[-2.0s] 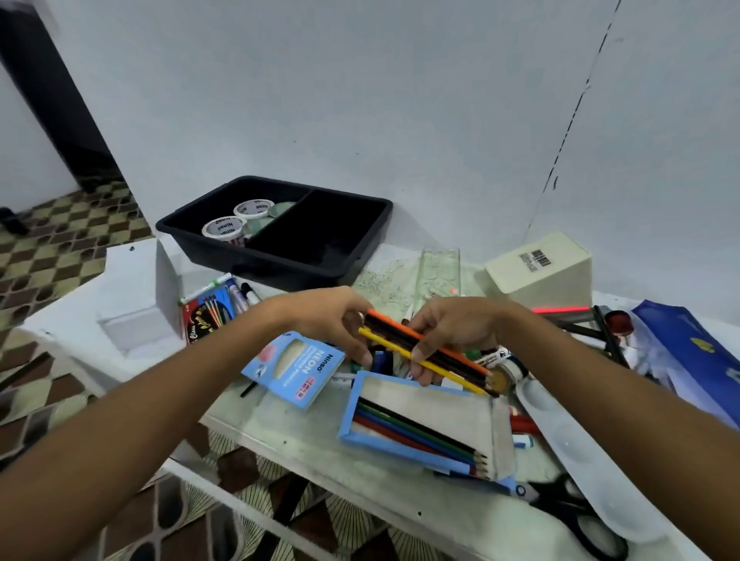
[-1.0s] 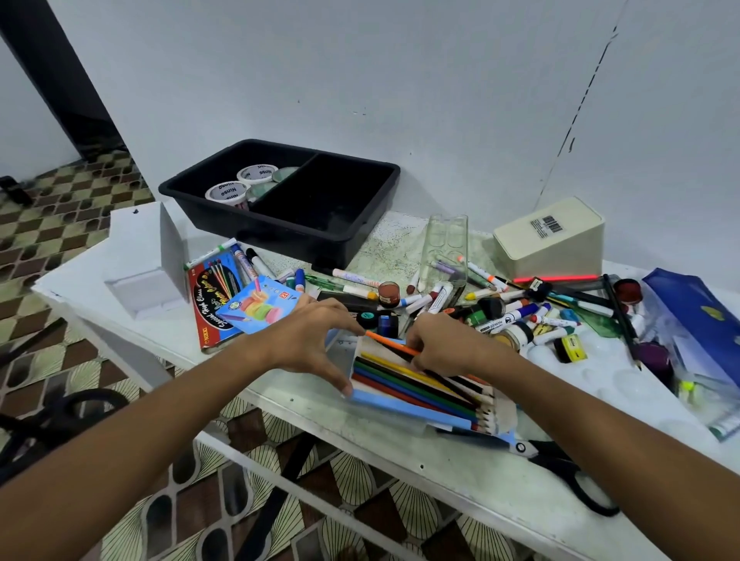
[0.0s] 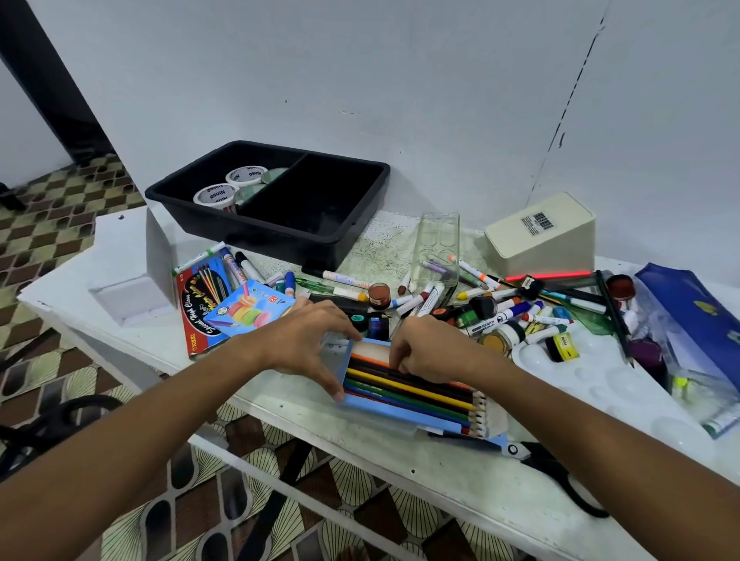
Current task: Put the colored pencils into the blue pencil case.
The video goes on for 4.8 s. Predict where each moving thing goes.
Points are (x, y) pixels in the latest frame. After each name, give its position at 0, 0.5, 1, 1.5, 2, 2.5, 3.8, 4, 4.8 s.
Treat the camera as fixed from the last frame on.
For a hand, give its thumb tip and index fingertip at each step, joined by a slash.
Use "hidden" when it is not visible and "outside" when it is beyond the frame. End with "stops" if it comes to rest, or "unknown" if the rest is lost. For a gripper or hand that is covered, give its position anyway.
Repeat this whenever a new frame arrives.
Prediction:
bunch of dark pencils: (612, 313) (612, 313) (620, 302) (658, 288) (619, 264) (562, 237) (409, 258) (418, 276) (389, 258)
green-lidded paint jar: (469, 317) (475, 314) hidden hidden hidden (476, 319) hidden hidden (473, 297)
left hand: (350, 398)/(365, 338) (436, 356)/(437, 315) (580, 336)/(571, 318) (595, 311)/(596, 298) (598, 277)/(602, 285) (548, 253)/(560, 260) (418, 260)/(427, 268) (425, 279)/(434, 289) (394, 261)/(404, 269)
right hand: (404, 358)/(391, 366) (496, 305)/(490, 303) (629, 325)/(640, 338) (709, 308)/(696, 311) (680, 292)/(682, 289) (637, 322)/(637, 325) (463, 304)/(460, 294) (445, 313)/(451, 300) (453, 308)/(458, 295)

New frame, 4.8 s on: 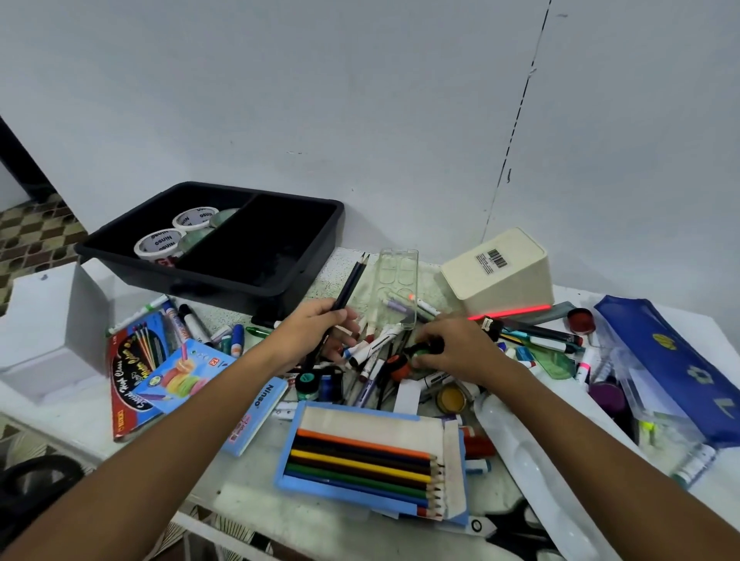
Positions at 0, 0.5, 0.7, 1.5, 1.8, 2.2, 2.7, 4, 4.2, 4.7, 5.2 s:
blue neon pencil box sleeve: (208, 387) (208, 387) (208, 387) (208, 387) (208, 387) (193, 394) (187, 371) (195, 365) stops
bunch of dark pencils: (336, 310) (268, 319) (249, 320) (208, 291) (193, 299) (137, 346) (134, 335) (279, 332) (309, 329) (366, 335) (391, 328)
green-lidded paint jar: (429, 345) (419, 345) (415, 345) (399, 345) (399, 345) (399, 345) (399, 345) (395, 335) (403, 342) (409, 340) (414, 338)
left hand: (343, 312)/(354, 320) (277, 315)/(292, 322) (257, 315)/(274, 323) (215, 291)/(238, 298) (203, 297)/(224, 301) (146, 338)/(158, 342) (141, 326)/(153, 331) (285, 329)/(290, 341) (317, 325)/(323, 338) (371, 336)/(377, 347) (395, 326)/(404, 340)
right hand: (410, 357)/(415, 341) (345, 353)/(338, 348) (333, 357)/(328, 352) (287, 238)/(283, 241) (217, 240)/(214, 241) (220, 390)/(227, 353) (189, 414)/(208, 361) (373, 345)/(377, 331) (384, 365)/(386, 327) (399, 333)/(408, 308) (474, 394)/(472, 357)

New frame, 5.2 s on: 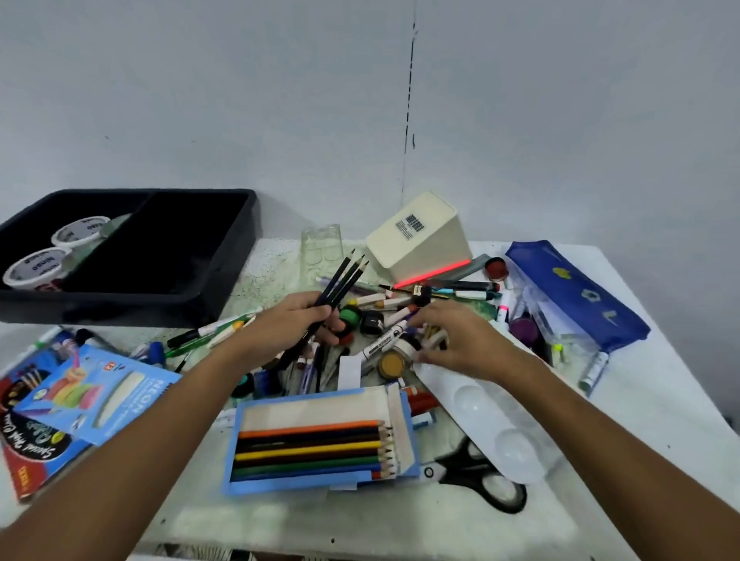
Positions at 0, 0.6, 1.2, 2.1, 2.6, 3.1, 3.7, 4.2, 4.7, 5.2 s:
bunch of dark pencils: (323, 310) (401, 305) (451, 307) (460, 319) (412, 298) (364, 279) (346, 273) (358, 263) (365, 261) (356, 255)
neon red pencil: (432, 273) (432, 273) (432, 273) (432, 273) (432, 273) (432, 273) (432, 273) (429, 275) (428, 277) (422, 258)
left hand: (327, 306)/(338, 319) (409, 299)/(420, 309) (462, 300)/(471, 312) (471, 317)/(481, 328) (397, 298)/(406, 320) (342, 295)/(351, 308) (344, 292)/(354, 298) (358, 275)/(367, 283) (364, 269)/(375, 277) (356, 265)/(366, 272)
right hand: (413, 355)/(406, 322) (461, 334)/(456, 317) (505, 348)/(479, 336) (471, 288)/(461, 284) (431, 260)/(420, 261) (375, 248)/(367, 246) (479, 250)/(472, 244) (470, 265)/(457, 262) (465, 262)/(457, 256) (456, 240)/(453, 241)

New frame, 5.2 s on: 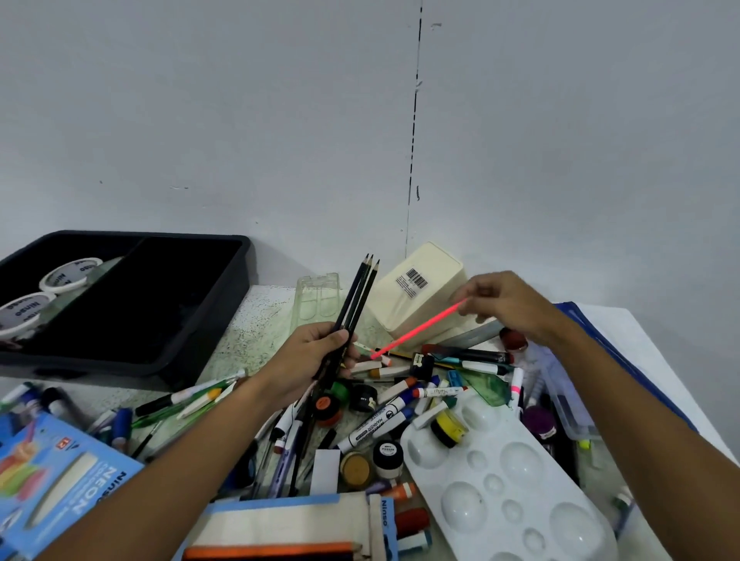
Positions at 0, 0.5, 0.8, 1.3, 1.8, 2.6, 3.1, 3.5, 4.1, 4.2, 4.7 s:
blue pencil tray: (289, 532) (289, 532) (289, 532) (289, 532) (316, 539) (312, 538) (315, 531) (307, 530) (313, 524) (318, 523) (300, 538)
blue neon pencil box sleeve: (55, 484) (55, 484) (55, 484) (55, 484) (55, 484) (55, 484) (55, 484) (55, 484) (55, 484) (57, 484) (94, 465)
bunch of dark pencils: (346, 323) (353, 333) (314, 367) (252, 452) (270, 505) (277, 528) (277, 528) (245, 530) (220, 537) (220, 537) hidden
neon red pencil: (421, 327) (358, 365) (305, 398) (205, 499) (233, 554) outside (284, 559) (267, 559) (223, 556) (223, 556) hidden
left hand: (345, 334)/(357, 343) (356, 351)/(367, 354) (312, 384)/(322, 385) (222, 472)/(232, 467) outside/(195, 502) outside/(201, 507) (223, 539)/(237, 516) outside/(158, 495) outside/(116, 482) outside/(108, 470) outside/(124, 444)
right hand: (461, 307)/(457, 308) (382, 287)/(381, 291) (352, 295)/(359, 243) (265, 481)/(272, 484) (278, 536)/(285, 551) (286, 547)/(294, 527) (282, 534)/(289, 522) (259, 533)/(257, 530) (242, 541)/(236, 524) (242, 543)/(237, 527) outside

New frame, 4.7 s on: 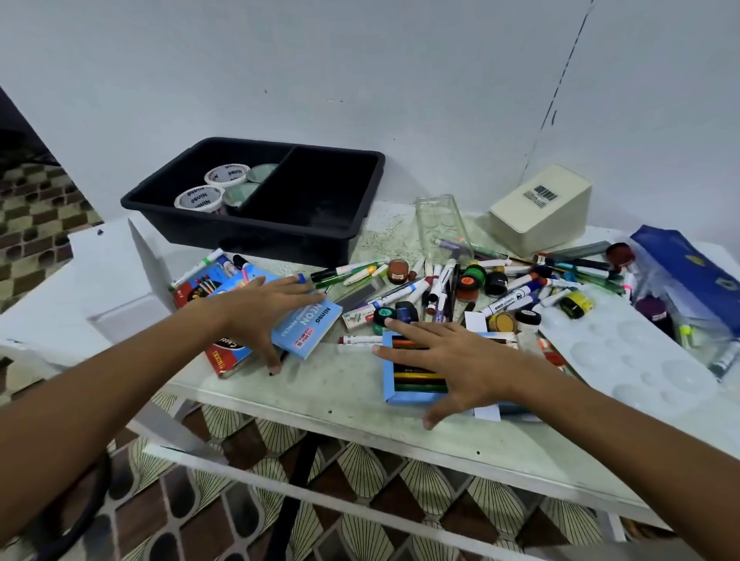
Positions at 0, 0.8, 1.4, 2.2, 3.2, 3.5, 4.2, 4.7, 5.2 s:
blue pencil tray: (445, 376) (422, 364) (411, 367) (389, 338) (373, 314) (387, 311) (384, 302) (366, 232) (291, 116)
blue neon pencil box sleeve: (281, 312) (304, 345) (313, 354) (305, 336) (297, 321) (305, 319) (305, 313) (309, 281) (278, 192)
left hand: (285, 369)/(323, 289) (337, 400)/(344, 306) (361, 406)/(357, 316) (355, 379)/(348, 297) (352, 359)/(333, 283) (361, 356)/(340, 281) (358, 349)/(336, 272) (362, 295)/(326, 225) (279, 201)/(272, 152)
right hand: (421, 423)/(373, 345) (392, 395)/(371, 351) (373, 413)/(370, 331) (401, 385)/(390, 298) (390, 314)/(393, 288) (376, 311)/(382, 284) (391, 299)/(366, 293) (365, 267)/(355, 239) (310, 179)/(315, 128)

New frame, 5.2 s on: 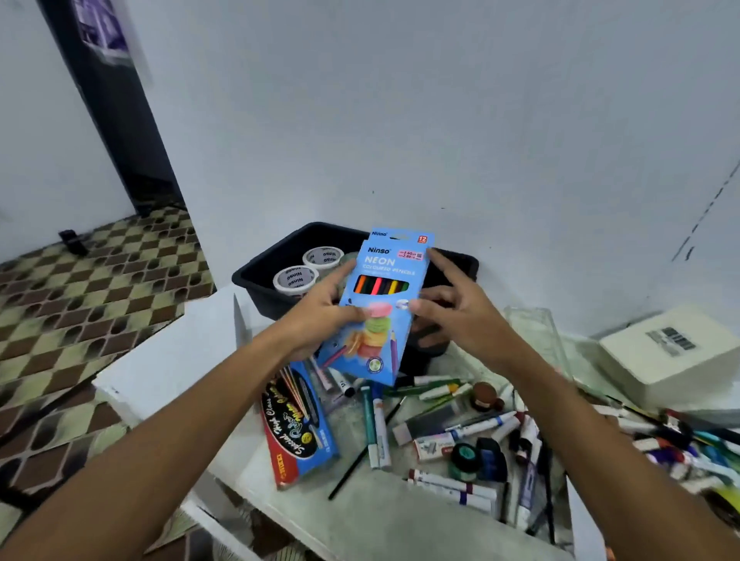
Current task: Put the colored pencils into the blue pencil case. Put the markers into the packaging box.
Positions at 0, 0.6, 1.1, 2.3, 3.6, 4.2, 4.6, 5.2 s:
blue pencil tray: (401, 237) (403, 266) (391, 281) hidden hidden hidden hidden hidden
blue neon pencil box sleeve: (376, 310) (389, 302) (378, 311) (390, 311) stops
left hand: (375, 316)/(376, 266) (329, 310)/(357, 273) (325, 317)/(358, 274) (453, 317)/(465, 282) outside outside outside outside
right hand: (411, 303)/(423, 251) (396, 311)/(413, 280) (380, 329)/(398, 299) (487, 319)/(492, 303) outside outside outside outside

